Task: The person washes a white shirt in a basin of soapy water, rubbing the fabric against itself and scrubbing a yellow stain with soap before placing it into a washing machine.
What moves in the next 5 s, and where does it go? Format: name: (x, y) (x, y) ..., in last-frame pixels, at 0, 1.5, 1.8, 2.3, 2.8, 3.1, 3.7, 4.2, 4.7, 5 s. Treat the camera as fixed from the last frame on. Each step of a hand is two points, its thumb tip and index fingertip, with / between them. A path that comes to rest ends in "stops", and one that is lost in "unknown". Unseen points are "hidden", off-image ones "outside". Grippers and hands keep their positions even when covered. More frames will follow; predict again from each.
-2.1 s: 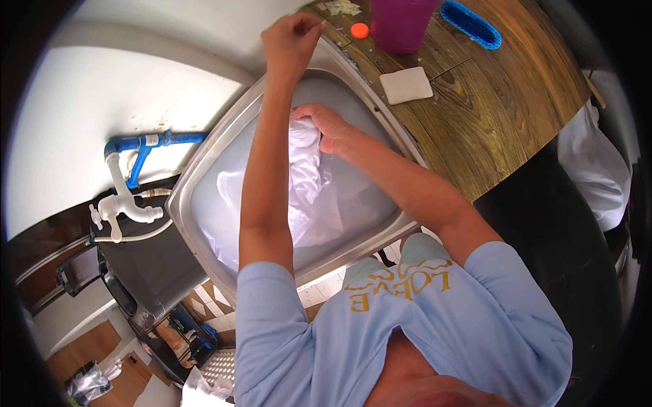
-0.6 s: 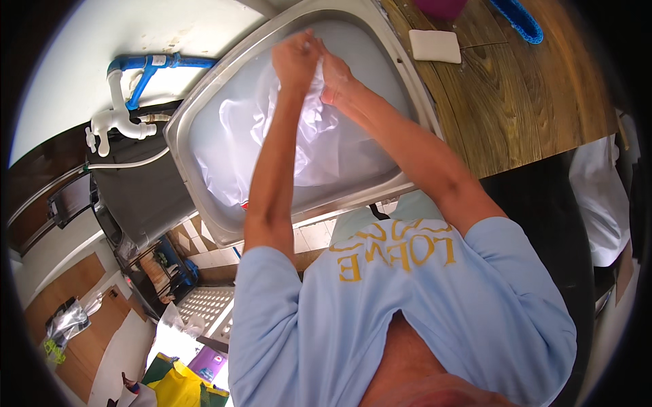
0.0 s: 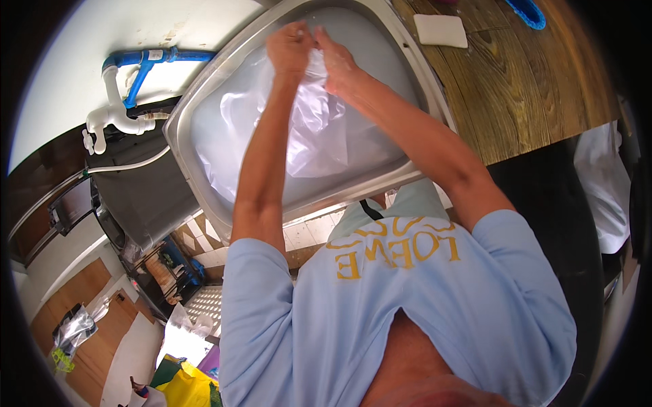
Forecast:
white shirt: (306, 127) (305, 123) (307, 123) (311, 121) (314, 114) (325, 111) (316, 97) (316, 94) (337, 119) (387, 122)
left hand: (314, 33)/(313, 40) (296, 21)/(300, 43) (321, 51)/(314, 53) (311, 50)/(316, 50) (319, 48)/(324, 46) (320, 32)/(323, 30) (422, 42)/(426, 28) (423, 49)/(422, 35) (347, 40)/(359, 48) (441, 65)/(439, 57)
right hand: (320, 27)/(313, 47) (329, 16)/(318, 37) (335, 43)/(337, 42) (329, 41)/(334, 41) (339, 29)/(339, 30) (356, 36)/(349, 35) (368, 49)/(341, 50) (356, 52)/(333, 53) (386, 70)/(369, 63) (470, 103)/(468, 99)

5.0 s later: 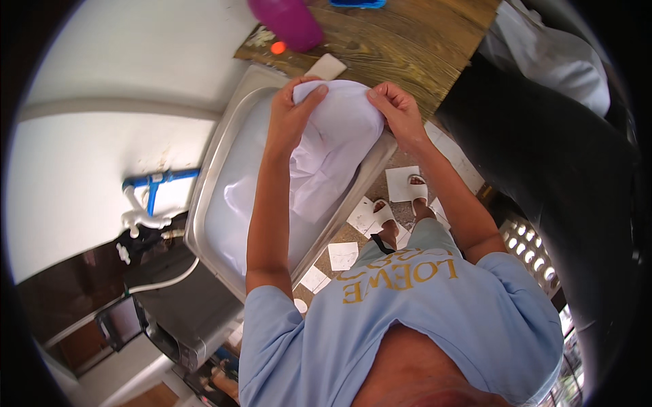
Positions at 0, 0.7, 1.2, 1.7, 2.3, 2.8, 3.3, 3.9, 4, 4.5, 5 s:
white shirt: (321, 153) (333, 163) (327, 161) stops
left hand: (323, 90)/(321, 86) (360, 87)/(361, 84) (360, 90)/(357, 85) (360, 91)/(355, 84) (355, 92)/(353, 84) (352, 90)/(352, 83) (355, 91)/(352, 83) (355, 89)/(351, 83) (355, 90)/(351, 84) (355, 89)/(348, 83) (354, 89)/(353, 86)
right hand: (368, 99)/(366, 97) (390, 106)/(381, 101) stops

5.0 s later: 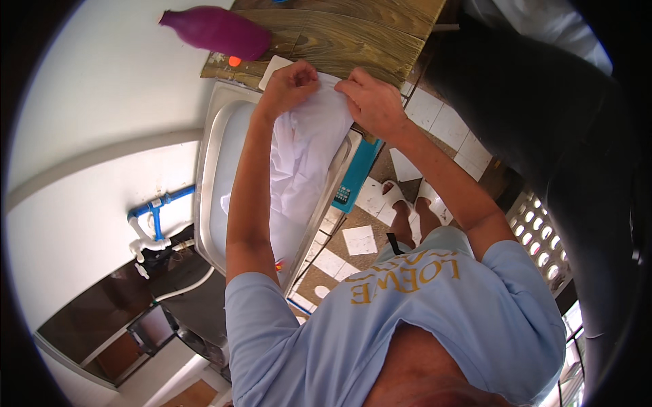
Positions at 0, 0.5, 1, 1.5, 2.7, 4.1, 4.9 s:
white shirt: (298, 161) (311, 165) (275, 185) (279, 183) (313, 151) (304, 151) (307, 150)
left hand: (316, 83)/(313, 80) (323, 84)/(319, 73) (337, 93)/(320, 73) (338, 91)/(321, 73) (316, 86)/(309, 85) (313, 91)/(301, 89) (312, 91)/(301, 88)
right hand: (348, 94)/(341, 90) (342, 78)/(333, 74) (353, 78)/(339, 80) (353, 77)/(339, 78) (338, 84)/(326, 78) (332, 88)/(320, 80) (330, 89)/(321, 79)

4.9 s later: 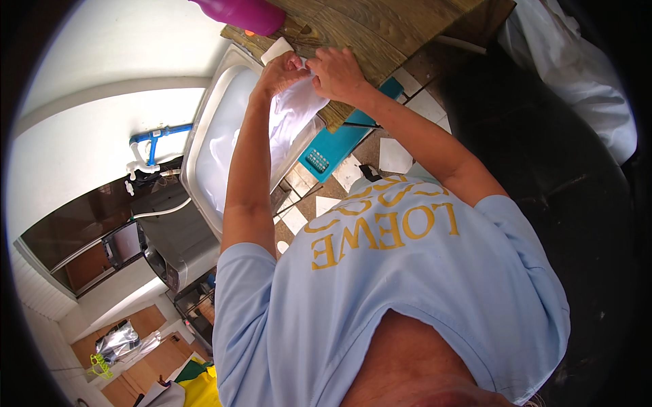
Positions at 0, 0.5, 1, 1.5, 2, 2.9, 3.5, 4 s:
white shirt: (285, 122) (283, 124) (284, 122) (281, 125) (283, 119) (285, 124) (222, 148) (249, 151)
left hand: (305, 74)/(297, 68) (302, 74)/(296, 70) (305, 72)/(298, 69) (302, 74)/(296, 69) (290, 64)/(289, 53) (297, 63)/(302, 57) (192, 106)/(199, 102) (225, 116)/(232, 117)
right hand: (319, 77)/(313, 66) (318, 77)/(311, 67) (319, 76)/(313, 66) (318, 77)/(312, 67) (322, 74)/(313, 62) (326, 74)/(319, 62) (210, 87)/(214, 88) (237, 103)/(242, 101)

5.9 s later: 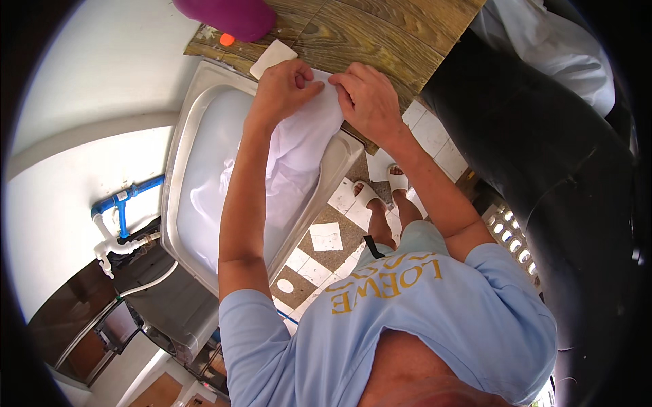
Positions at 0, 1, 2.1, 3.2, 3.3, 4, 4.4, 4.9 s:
white shirt: (288, 158) (287, 159) (278, 154) (286, 160) (287, 160) (289, 160) (287, 160) (239, 191)
left hand: (311, 85)/(306, 79) (312, 85)/(306, 79) (290, 75)/(278, 69) (312, 85)/(299, 81) (312, 84)/(299, 80) (314, 86)/(300, 81) (310, 84)/(300, 79) (229, 127)/(220, 125)
right hand: (340, 89)/(337, 83) (341, 90)/(337, 84) (345, 88)/(338, 82) (342, 89)/(337, 83) (342, 90)/(337, 83) (341, 91)/(336, 83) (343, 90)/(336, 83) (254, 110)/(232, 89)

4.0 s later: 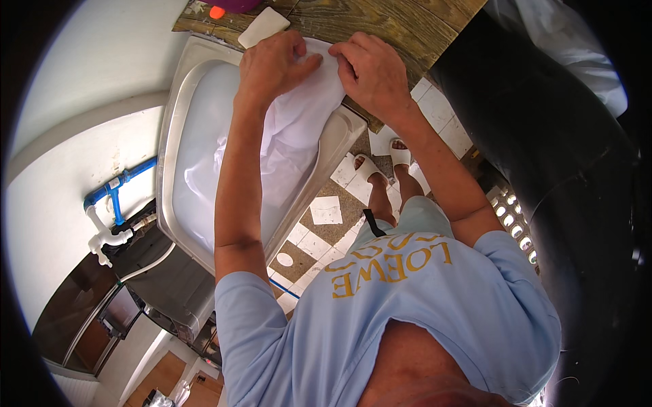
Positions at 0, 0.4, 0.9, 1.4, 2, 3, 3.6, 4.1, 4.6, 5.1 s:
white shirt: (285, 137) (283, 138) (231, 174) (262, 162) (233, 186) (266, 162) (245, 181) (238, 181) (263, 163) (242, 172)
left hand: (313, 58)/(298, 52) (308, 56)/(297, 50) (219, 106)/(209, 104) (221, 124)/(220, 126) (207, 99)/(212, 108) (206, 106)/(215, 119) (242, 91)/(241, 100) (220, 95)/(227, 96) (193, 111)/(204, 120) (209, 88)/(213, 91)
right hand: (343, 63)/(338, 55) (345, 62)/(338, 54) (243, 87)/(217, 65) (239, 99)/(248, 94) (214, 100)/(214, 109) (223, 91)/(229, 102) (220, 93)/(221, 104) (217, 90)/(220, 104) (211, 92)/(219, 107) (216, 84)/(217, 100)

